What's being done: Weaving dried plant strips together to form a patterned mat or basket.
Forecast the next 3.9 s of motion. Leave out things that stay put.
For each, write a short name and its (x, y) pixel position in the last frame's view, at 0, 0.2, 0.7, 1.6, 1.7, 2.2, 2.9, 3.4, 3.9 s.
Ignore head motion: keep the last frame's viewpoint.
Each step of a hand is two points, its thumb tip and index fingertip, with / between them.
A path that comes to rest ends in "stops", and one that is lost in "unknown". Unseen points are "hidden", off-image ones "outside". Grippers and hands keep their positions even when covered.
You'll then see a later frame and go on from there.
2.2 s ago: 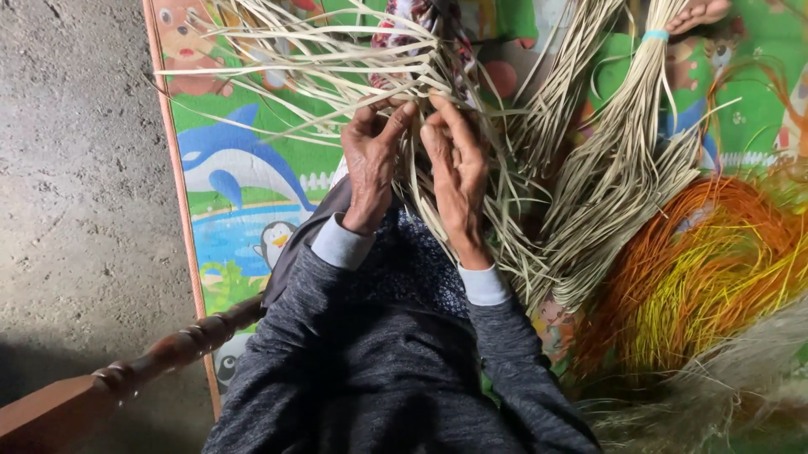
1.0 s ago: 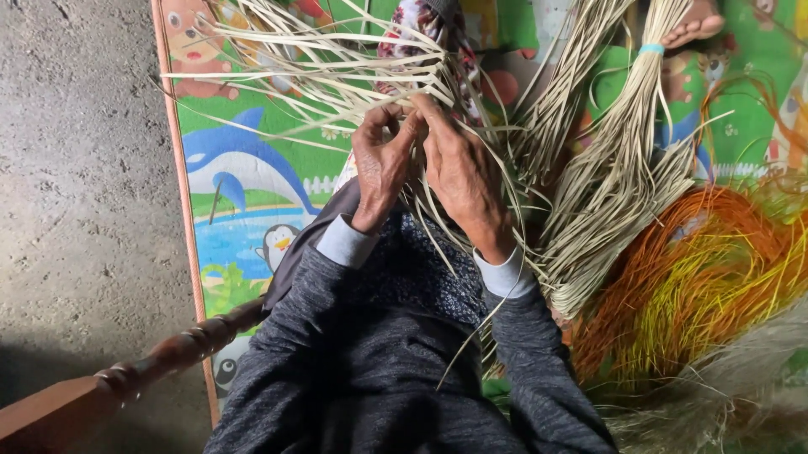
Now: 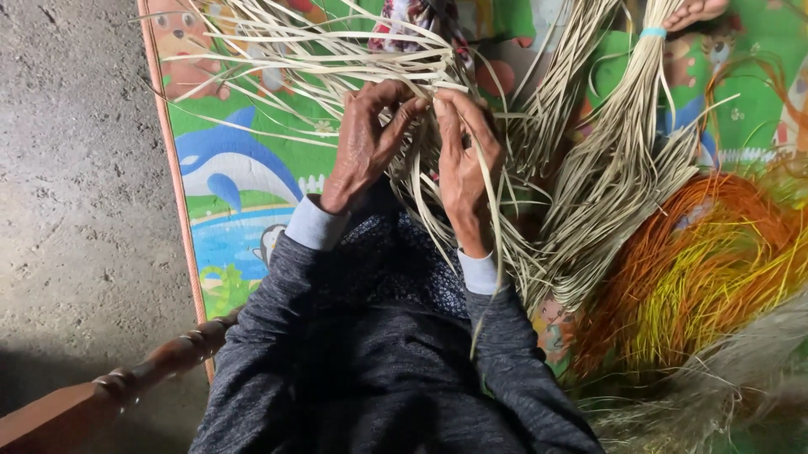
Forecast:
partly woven pale plant strip mat: (423, 93) (425, 93) (425, 92) (421, 84) (417, 81) (403, 77) (396, 88) (404, 93) (413, 98)
left hand: (430, 107)/(417, 118) (427, 103)/(416, 117) (420, 104)/(413, 112) (419, 100)/(413, 108) (418, 99)/(414, 106) (412, 107)/(418, 102) (410, 119)/(415, 118) (406, 108)/(405, 115) (412, 103)/(407, 115)
right hand: (436, 110)/(441, 94) (430, 113)/(438, 96) (426, 111)/(420, 98) (454, 83)/(439, 70) (444, 84)/(430, 76) (409, 75)/(414, 76) (389, 79)/(396, 80) (430, 109)/(426, 116) (547, 165)/(612, 152)

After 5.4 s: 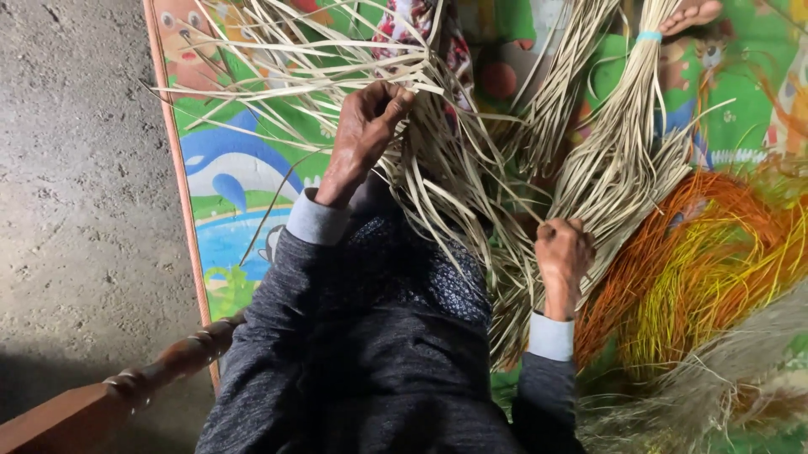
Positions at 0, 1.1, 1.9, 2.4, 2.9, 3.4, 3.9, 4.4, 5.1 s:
partly woven pale plant strip mat: (419, 91) (423, 95) (421, 89) (421, 95) (412, 97) (415, 97) (419, 96) (425, 92) (428, 107)
left hand: (414, 97)/(410, 111) (417, 106)/(423, 100) (416, 101)/(417, 105) (414, 124)/(414, 115) (407, 107)/(387, 109) (412, 118)/(411, 114) (420, 112)/(415, 112) (425, 111)/(425, 114) (423, 132)/(420, 141)
right hand: (550, 228)/(549, 229) (388, 163)/(441, 105) (428, 130)/(443, 93) (447, 116)/(452, 101) (420, 125)/(431, 120) (423, 129)/(429, 116) (449, 111)/(450, 111) (436, 102)/(444, 108) (407, 172)/(406, 156)

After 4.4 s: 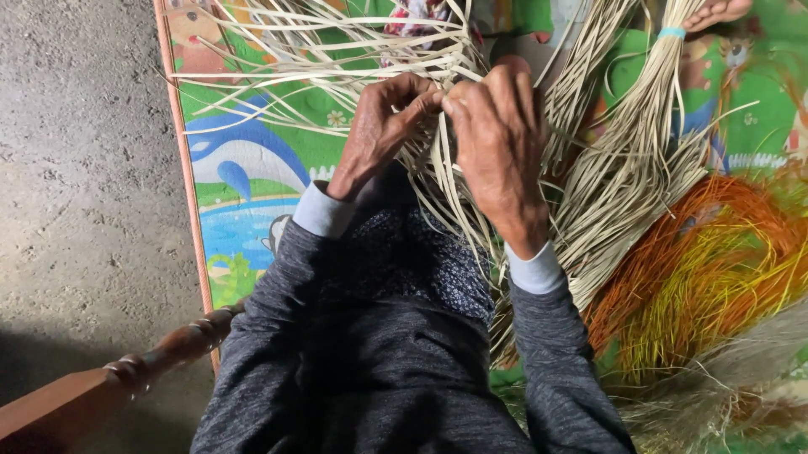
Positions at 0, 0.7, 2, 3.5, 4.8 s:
left hand: (439, 102)/(438, 105) (438, 124)/(433, 133) (440, 114)/(435, 115) (430, 102)/(425, 89) (422, 97)/(423, 98)
right hand: (452, 92)/(460, 99) (418, 165)/(418, 148) (430, 68)/(437, 73) (428, 76)/(430, 70) (548, 126)/(542, 131)

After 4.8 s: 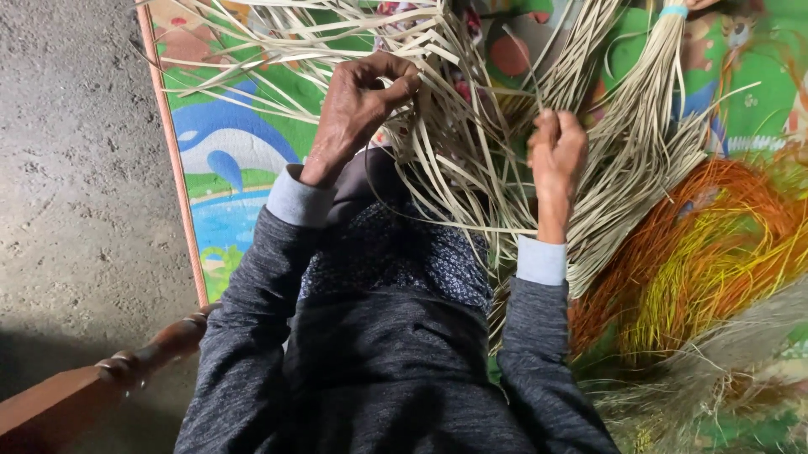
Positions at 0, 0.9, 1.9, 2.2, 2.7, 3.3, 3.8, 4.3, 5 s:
left hand: (418, 84)/(418, 85) (420, 80)/(421, 79) (411, 117)/(400, 122) (388, 128)/(379, 111) (362, 77)/(338, 93) (425, 96)/(426, 94) (430, 97)/(426, 95) (420, 102)/(418, 95) (412, 95)/(410, 73)
right hand: (545, 114)/(539, 120) (439, 81)/(446, 85) (438, 127)/(438, 112) (443, 114)/(442, 116) (448, 106)/(465, 78) (440, 98)/(447, 98) (449, 88)/(456, 94) (448, 89)/(453, 88) (451, 70)/(449, 70)

